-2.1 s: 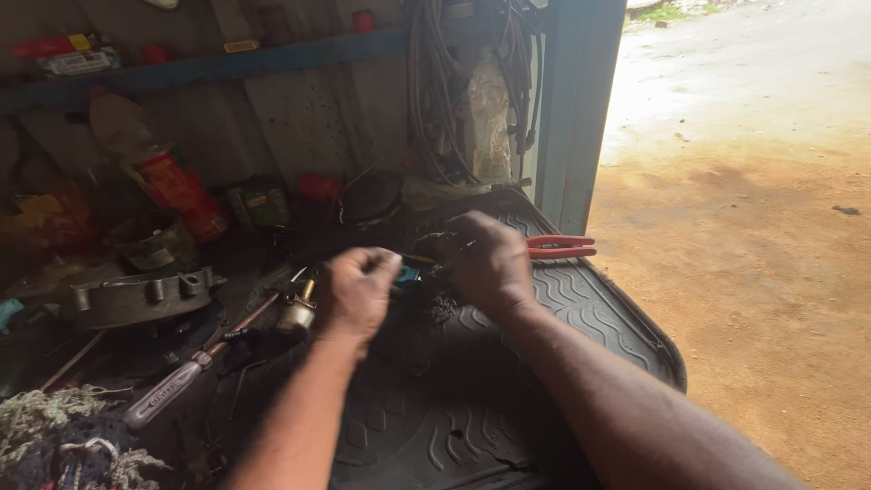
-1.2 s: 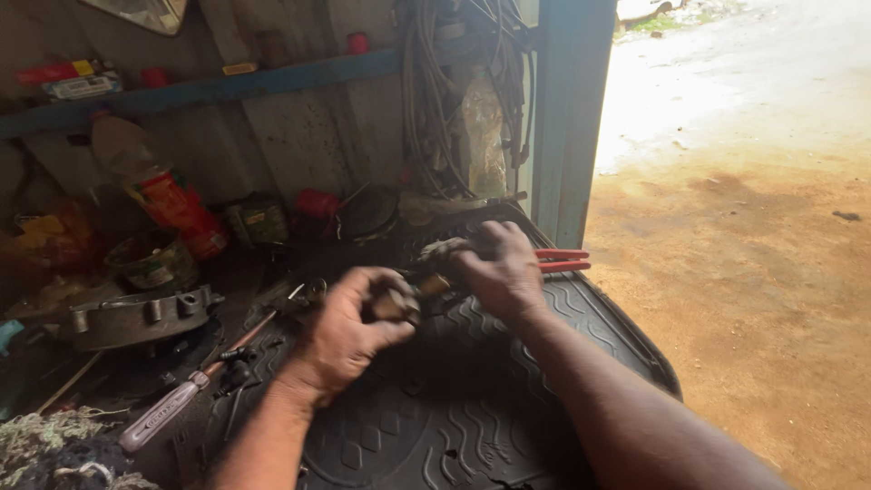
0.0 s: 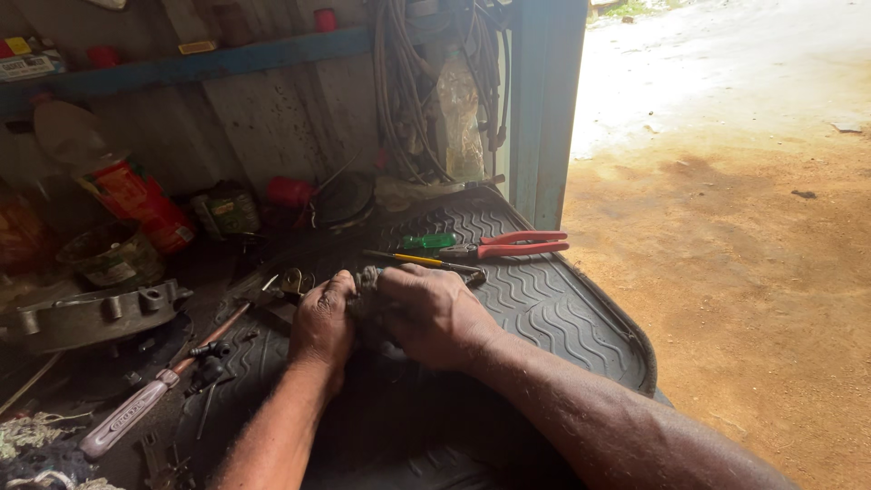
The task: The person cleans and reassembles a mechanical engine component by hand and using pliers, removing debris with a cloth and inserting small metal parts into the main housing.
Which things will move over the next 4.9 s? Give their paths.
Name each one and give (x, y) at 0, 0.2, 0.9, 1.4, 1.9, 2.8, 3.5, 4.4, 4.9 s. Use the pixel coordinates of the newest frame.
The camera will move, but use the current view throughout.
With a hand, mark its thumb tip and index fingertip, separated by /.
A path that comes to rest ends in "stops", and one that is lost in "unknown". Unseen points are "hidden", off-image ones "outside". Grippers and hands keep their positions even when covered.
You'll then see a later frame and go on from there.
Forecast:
metal engine component with brass pipe: (354, 302) (358, 303) (350, 287) (367, 296) (349, 291) (347, 303) (351, 290) (361, 278) (385, 281)
dirty grey cleaning rag: (372, 291) (375, 284) (447, 246) (385, 276) (367, 286) (366, 320) (374, 302) (425, 273) (403, 300)
left hand: (344, 276)/(367, 295) (341, 264)/(355, 282) (315, 256)/(342, 275) (348, 265)/(362, 272) (332, 258)/(348, 281) (326, 274)/(347, 296) (338, 255)/(348, 291) (346, 266)/(367, 265) (366, 257)/(396, 267)
right hand: (384, 319)/(371, 293) (385, 311)/(385, 290) (460, 232)/(453, 223) (369, 318)/(368, 295) (370, 315)/(386, 300) (370, 323)/(357, 294) (370, 303)/(381, 303) (433, 254)/(427, 249) (399, 269)/(388, 258)

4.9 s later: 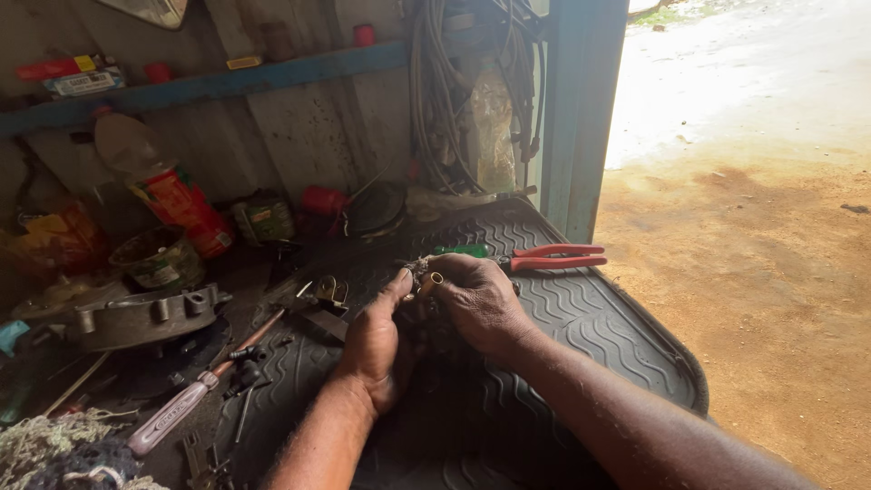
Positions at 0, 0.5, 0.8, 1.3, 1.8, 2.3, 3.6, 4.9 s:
metal engine component with brass pipe: (419, 294) (388, 302) (389, 311) (390, 297) (394, 308) (388, 302) (402, 298) (408, 285)
dirty grey cleaning rag: (435, 313) (403, 329) (423, 335) (401, 331) (440, 316) (449, 291) (449, 287) (417, 310)
left hand: (401, 269)/(429, 280) (377, 288)/(397, 290) (366, 290)/(383, 295) (369, 279)/(393, 282) (363, 276)/(392, 294) (370, 271)/(392, 284) (369, 284)/(396, 282) (393, 281)/(418, 269)
right hand: (433, 282)/(421, 271) (412, 326)/(404, 306) (415, 339)/(396, 323) (401, 309)/(386, 277) (446, 282)/(429, 279) (459, 268)/(456, 264) (463, 265)/(458, 257) (421, 312)/(412, 304)

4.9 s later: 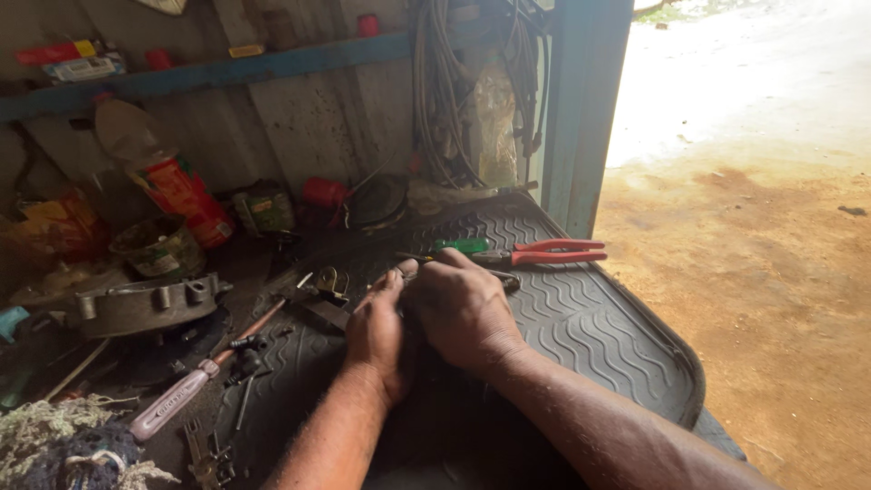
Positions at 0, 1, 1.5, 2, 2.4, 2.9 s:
metal engine component with brass pipe: (407, 278) (422, 265) (417, 313) (425, 309) (425, 306) (432, 312)
dirty grey cleaning rag: (415, 302) (436, 299) (480, 283) hidden hidden hidden
left hand: (392, 273)/(417, 262) (389, 266)/(363, 214) (430, 276)/(424, 283) (444, 301)/(432, 298) (449, 296)/(431, 295) (421, 288)/(422, 283)
right hand: (420, 304)/(410, 296) (415, 300)/(434, 271) (415, 361)/(411, 321) (418, 344)/(425, 311) (420, 325)/(430, 300) (422, 306)/(433, 301)

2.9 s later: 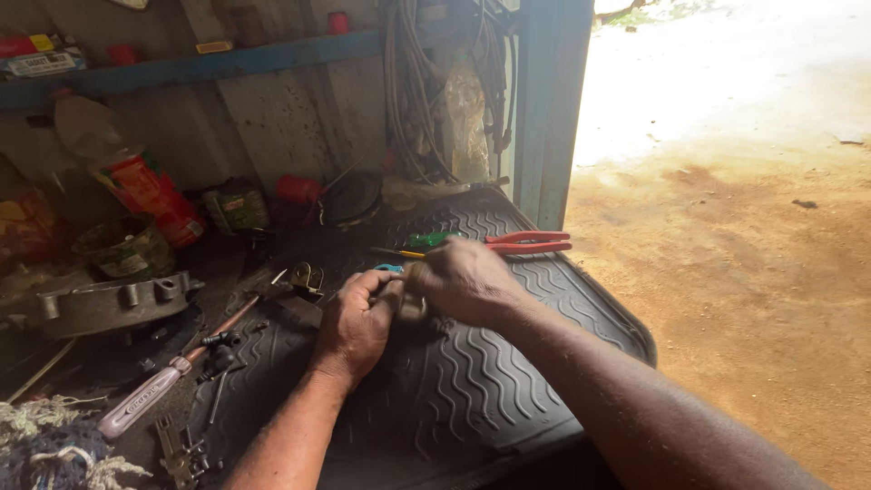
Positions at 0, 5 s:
left hand: (399, 280)/(401, 277) (421, 309)/(402, 293)

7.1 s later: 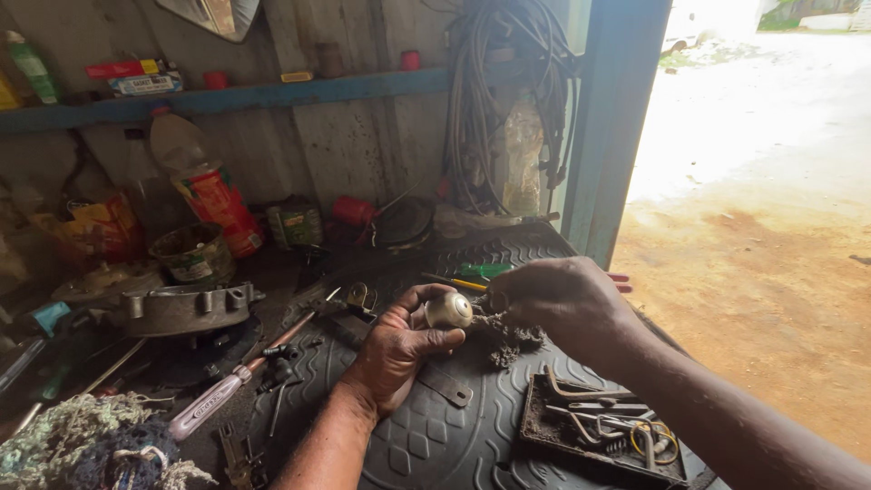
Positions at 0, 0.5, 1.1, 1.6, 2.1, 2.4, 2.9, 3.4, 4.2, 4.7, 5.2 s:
small metal hex key: (490, 316) (480, 311) (503, 291) (563, 306) (609, 390) hidden hidden hidden hidden hidden hidden
small metal hex key: hidden hidden hidden hidden hidden hidden hidden hidden (572, 355) (558, 319) (481, 297)
bunch of hex keys on yellow wire ring: (649, 441) (649, 441) (649, 441) (649, 441) (649, 441) (645, 438) (638, 433) (632, 428) (582, 407) stops
left hand: (459, 336)/(454, 296) (459, 342)/(458, 300) (462, 333)/(463, 306) (465, 333)/(464, 302) (465, 331)/(464, 302) (466, 332)/(464, 302) (463, 334)/(462, 302) (463, 332)/(462, 301) (453, 312)/(458, 299) (447, 311)/(451, 291) (454, 321)/(456, 290)
right hand: (514, 312)/(494, 286) (489, 314)/(489, 303) (512, 287)/(513, 287) (594, 258)/(580, 262) (607, 377)/(610, 380) (564, 403)/(566, 397) (559, 372)/(568, 372) (581, 339)/(575, 311) (597, 350)/(598, 340) (576, 317)/(572, 314) (495, 288)/(496, 285)

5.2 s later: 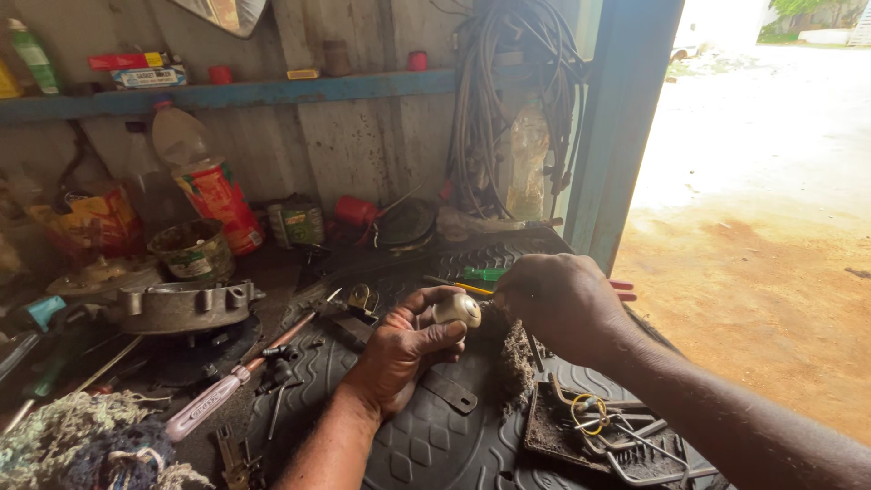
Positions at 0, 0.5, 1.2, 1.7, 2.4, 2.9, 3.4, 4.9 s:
metal engine component with brass pipe: (457, 312) (457, 313) (458, 315) (460, 318) (455, 322) (449, 325) (454, 333) (455, 331)
small metal hex key: (487, 302) (480, 305) (480, 310) (482, 311) (465, 306) (461, 313) (464, 327) hidden
left hand: (460, 326)/(461, 295) (461, 329)/(462, 297) (462, 331)/(463, 298) (466, 330)/(465, 303) (449, 303)/(464, 303) (432, 284)/(459, 317) (443, 295)/(463, 327) (442, 293)/(462, 316)
right hand: (502, 294)/(502, 291) (489, 303)/(501, 304) (491, 304)/(501, 307) (495, 303)/(502, 305) (480, 298)/(486, 299) (468, 305)/(483, 312) (477, 327)/(484, 326) (581, 407)/(582, 404)

